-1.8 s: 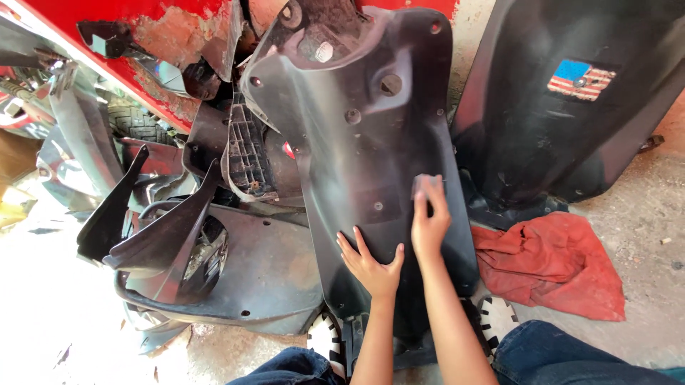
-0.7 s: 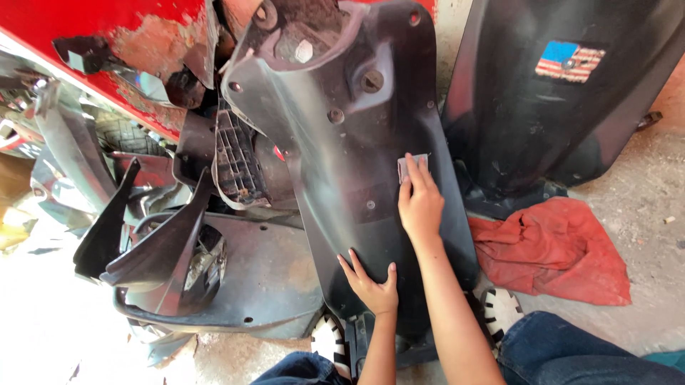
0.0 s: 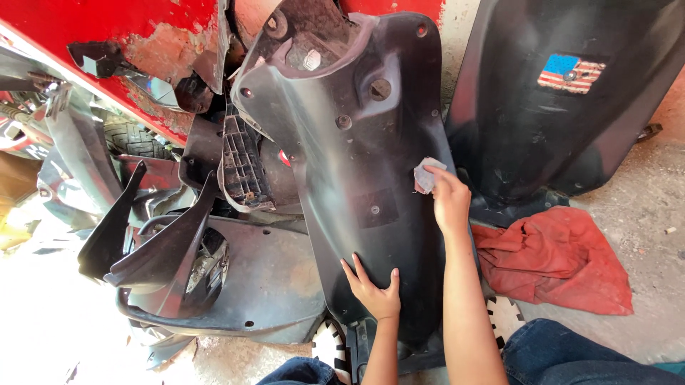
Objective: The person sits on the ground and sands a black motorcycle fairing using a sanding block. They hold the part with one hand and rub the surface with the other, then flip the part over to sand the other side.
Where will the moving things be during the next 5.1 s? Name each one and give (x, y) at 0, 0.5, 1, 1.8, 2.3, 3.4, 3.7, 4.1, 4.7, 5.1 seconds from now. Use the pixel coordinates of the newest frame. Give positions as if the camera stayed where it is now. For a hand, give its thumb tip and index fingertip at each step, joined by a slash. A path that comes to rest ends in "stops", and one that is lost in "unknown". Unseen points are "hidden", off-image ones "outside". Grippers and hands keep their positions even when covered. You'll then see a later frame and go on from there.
small piece of sandpaper: (427, 175) (407, 170) (405, 177) (407, 155) (414, 138) (409, 127) (400, 139) (401, 152) (423, 152) (418, 151)
left hand: (398, 267)/(352, 255) (398, 266)/(352, 255) (398, 268)/(352, 257) (396, 271)/(350, 260) (387, 274)/(347, 261) (383, 275)/(347, 264) (381, 276)/(349, 263) (376, 276)/(348, 262) stops
right hand: (432, 177)/(428, 168) (414, 182)/(414, 166) (394, 184)/(407, 167) (405, 162)/(410, 149) (410, 142)/(415, 133) (404, 132)/(407, 128) (398, 148)/(403, 136) (402, 158)/(407, 146) (417, 159)/(423, 147) (413, 158)/(416, 144)

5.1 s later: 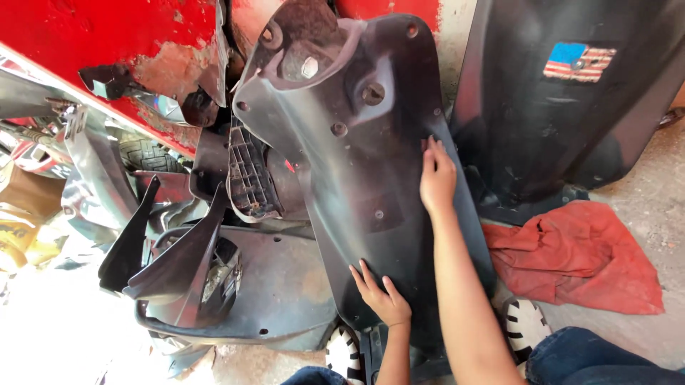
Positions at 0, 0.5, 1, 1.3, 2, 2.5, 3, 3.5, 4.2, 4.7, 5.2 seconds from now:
small piece of sandpaper: (427, 144) (414, 127) (402, 107) (415, 129) (418, 153) (431, 153) (423, 134) (406, 124) (410, 113) (398, 99) (404, 109)
left hand: (384, 275)/(359, 261) (385, 277)/(360, 264) (386, 275)/(360, 262) (385, 274)/(359, 261) (365, 212)/(336, 201) (352, 197)/(323, 184) (340, 199)/(322, 185) stops
right hand: (422, 152)/(425, 137) (409, 130)/(415, 119) (402, 116)/(405, 104) (413, 134)/(417, 128) (410, 161)/(415, 147) (420, 158)/(426, 147) (421, 139)/(423, 128) (406, 136)/(409, 121) (409, 119)/(412, 106) (402, 111)/(402, 98) (405, 122)/(408, 108)

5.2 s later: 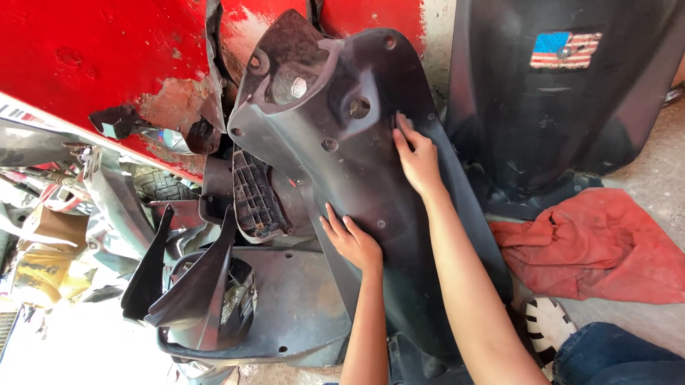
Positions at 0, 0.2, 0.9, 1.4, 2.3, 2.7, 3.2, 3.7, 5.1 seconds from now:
small piece of sandpaper: (398, 121) (410, 127) (418, 132) (415, 132) (391, 117) (398, 124) (384, 95) (384, 113) (396, 158)
right hand: (400, 133)/(403, 119) (407, 131)/(409, 124) (414, 136)/(417, 129) (414, 136)/(415, 128) (393, 127)/(397, 115) (397, 123)/(398, 117) (385, 106)/(387, 93) (383, 129)/(386, 113) (389, 164)/(396, 149)

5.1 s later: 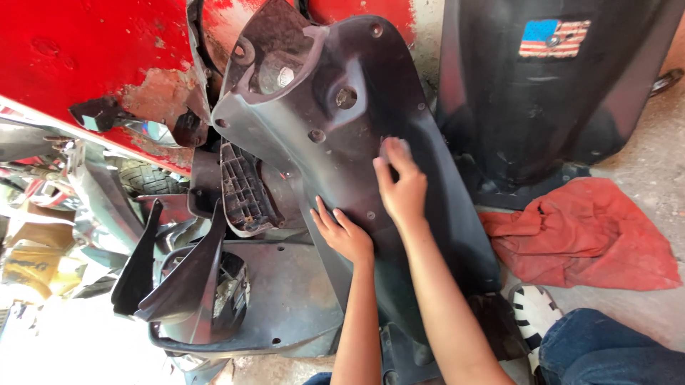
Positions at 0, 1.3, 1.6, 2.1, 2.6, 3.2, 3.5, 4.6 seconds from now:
small piece of sandpaper: (393, 149) (407, 168) (421, 169) (411, 175) (394, 165) (390, 168) (406, 176) (408, 193)
right hand: (386, 155)/(393, 139) (404, 175)/(411, 161) (414, 176)/(423, 164) (404, 184)/(414, 172) (387, 173)/(397, 155) (378, 183)/(389, 160) (397, 187)/(406, 169) (403, 202)/(414, 186)

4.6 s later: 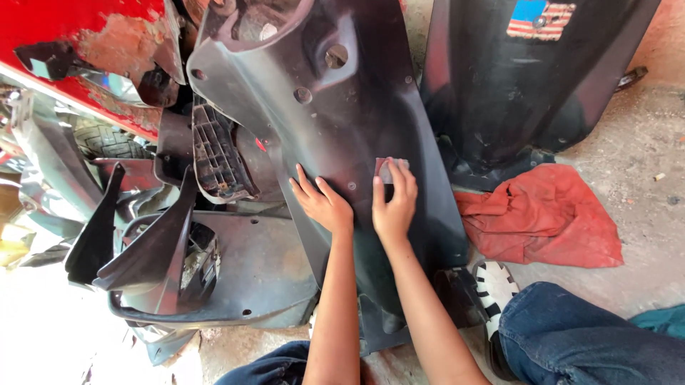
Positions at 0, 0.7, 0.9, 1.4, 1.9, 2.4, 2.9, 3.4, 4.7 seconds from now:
small piece of sandpaper: (391, 169) (409, 176) (377, 181) (392, 185) (413, 194) (417, 192) (414, 198) (405, 186) (400, 145)
left hand: (317, 178)/(296, 167) (318, 177)/(297, 166) (319, 179)/(297, 167) (321, 178)/(297, 167) (323, 179)/(300, 168) (323, 177)/(299, 167) (323, 178)/(300, 167) (325, 179)/(302, 167) (312, 190)/(296, 181)
right hand: (386, 178)/(398, 162) (395, 184)/(403, 170) (374, 195)/(382, 177) (381, 195)/(394, 179) (397, 204)/(408, 189) (402, 203)/(415, 190) (401, 208)/(413, 194) (393, 195)/(405, 180) (385, 156)/(391, 142)

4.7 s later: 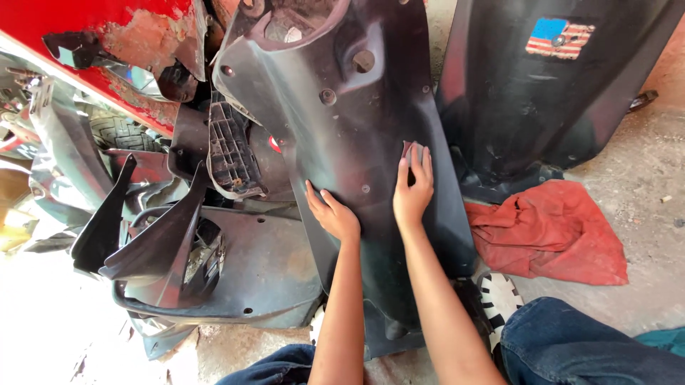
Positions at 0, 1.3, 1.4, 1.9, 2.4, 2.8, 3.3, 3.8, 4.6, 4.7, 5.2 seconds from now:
small piece of sandpaper: (412, 151) (375, 139) (398, 122) (399, 136) (376, 147) (371, 144) (328, 153) (330, 157) (346, 188) (371, 178) (380, 169)
right hand: (398, 161)/(404, 147) (370, 154)/(375, 136) (390, 134)/(397, 117) (383, 150)/(394, 133) (355, 164)/(365, 145) (352, 163)/(357, 144) (325, 177)/(326, 160) (325, 180)/(325, 164) (343, 208)/(344, 194) (360, 196)/(365, 183) (363, 190)/(368, 169)

